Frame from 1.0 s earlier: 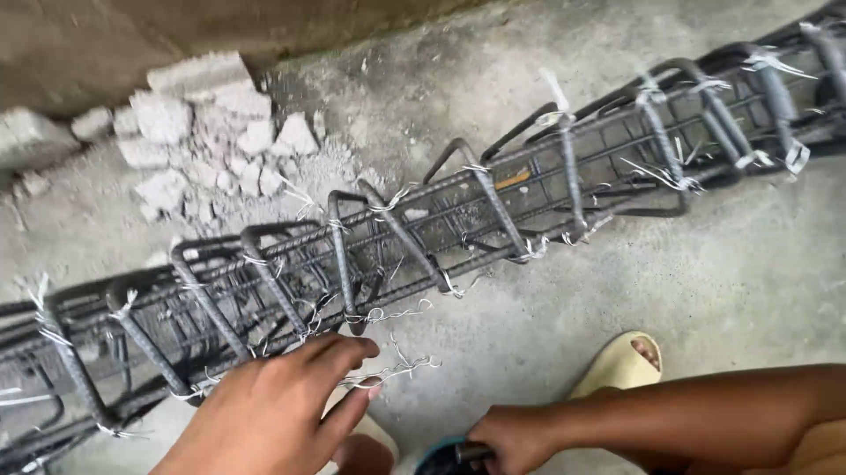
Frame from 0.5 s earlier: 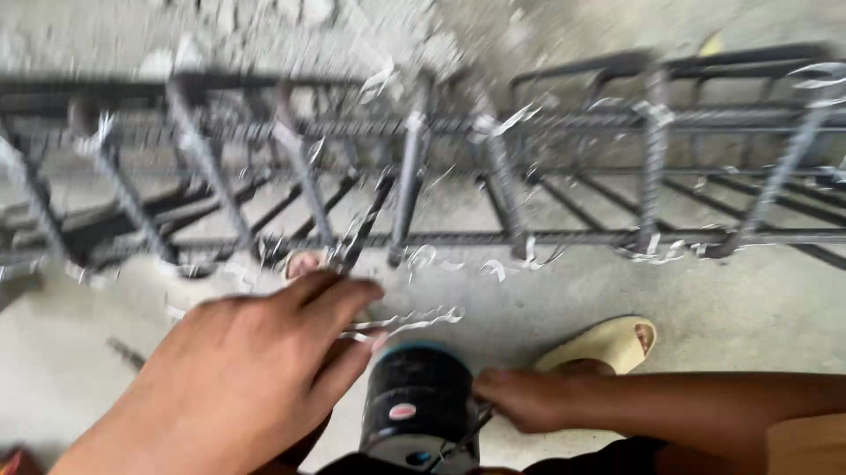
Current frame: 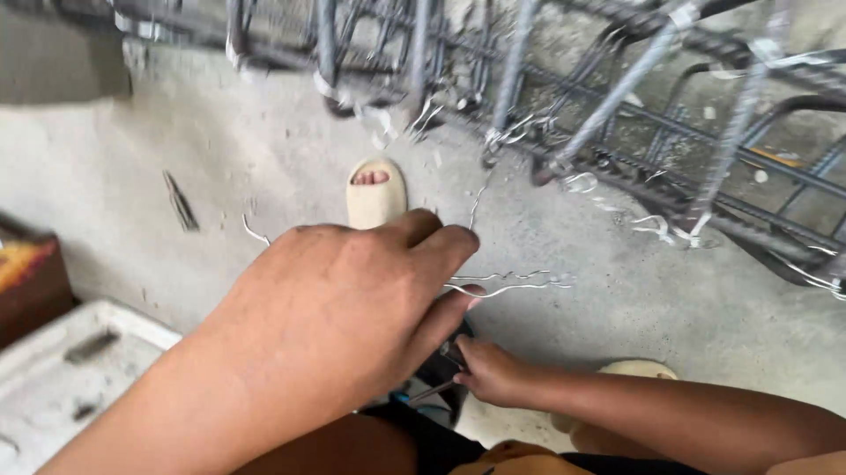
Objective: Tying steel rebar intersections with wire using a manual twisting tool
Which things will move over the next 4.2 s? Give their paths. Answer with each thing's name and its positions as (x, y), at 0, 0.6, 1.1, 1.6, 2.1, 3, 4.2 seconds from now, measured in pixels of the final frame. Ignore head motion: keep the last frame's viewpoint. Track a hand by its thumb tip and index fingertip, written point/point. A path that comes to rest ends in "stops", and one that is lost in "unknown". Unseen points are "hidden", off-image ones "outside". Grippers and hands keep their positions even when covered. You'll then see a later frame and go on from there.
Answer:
bunch of silver tie wires: (482, 285) (370, 320) (389, 284) (397, 138) (412, 75) (616, 208) (767, 169)
black bucket with blue rim: (428, 392) hidden hidden (403, 362) (427, 366) (485, 392) (525, 407)
metal rod twisting tool: (442, 383) hidden hidden (457, 382) (473, 379) (493, 354) (792, 362)
left hand: (454, 289)/(425, 274) (276, 351)/(253, 333) (355, 289)/(334, 271) (369, 148)/(349, 129) (400, 92)/(379, 67) (627, 212)/(554, 201) (704, 170)/(677, 153)
right hand: (460, 377)/(462, 359) (413, 377)/(400, 348) (409, 373)/(402, 328) (475, 374)/(477, 350) (488, 374)/(478, 339) (514, 382)/(510, 361) (824, 386)/(843, 344)

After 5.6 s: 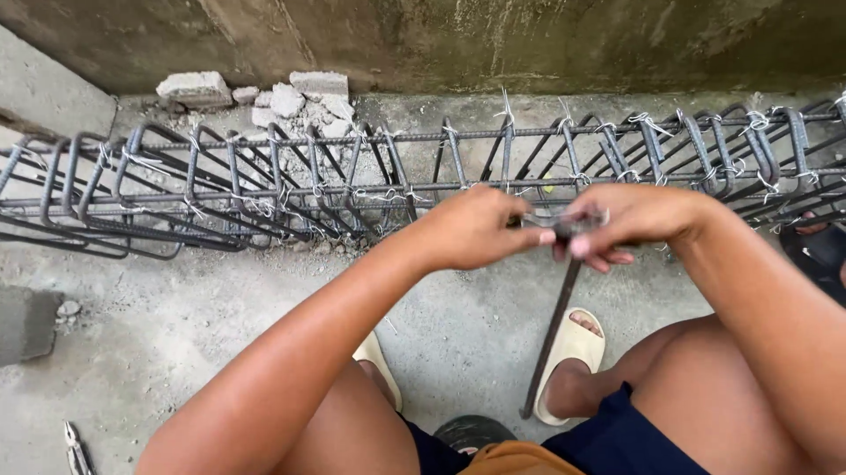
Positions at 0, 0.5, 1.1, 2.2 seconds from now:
bunch of silver tie wires: (545, 220) (449, 124) (390, 134) (392, 141)
metal rod twisting tool: (559, 307) (523, 149) (630, 77) (560, 185)
left hand: (541, 238)/(528, 231) (462, 135)/(462, 162) (389, 152)/(382, 169) (390, 158)/(384, 157)
right hand: (573, 251)/(569, 262) (579, 199)/(585, 192) (630, 157)/(626, 150) (639, 210)/(644, 210)

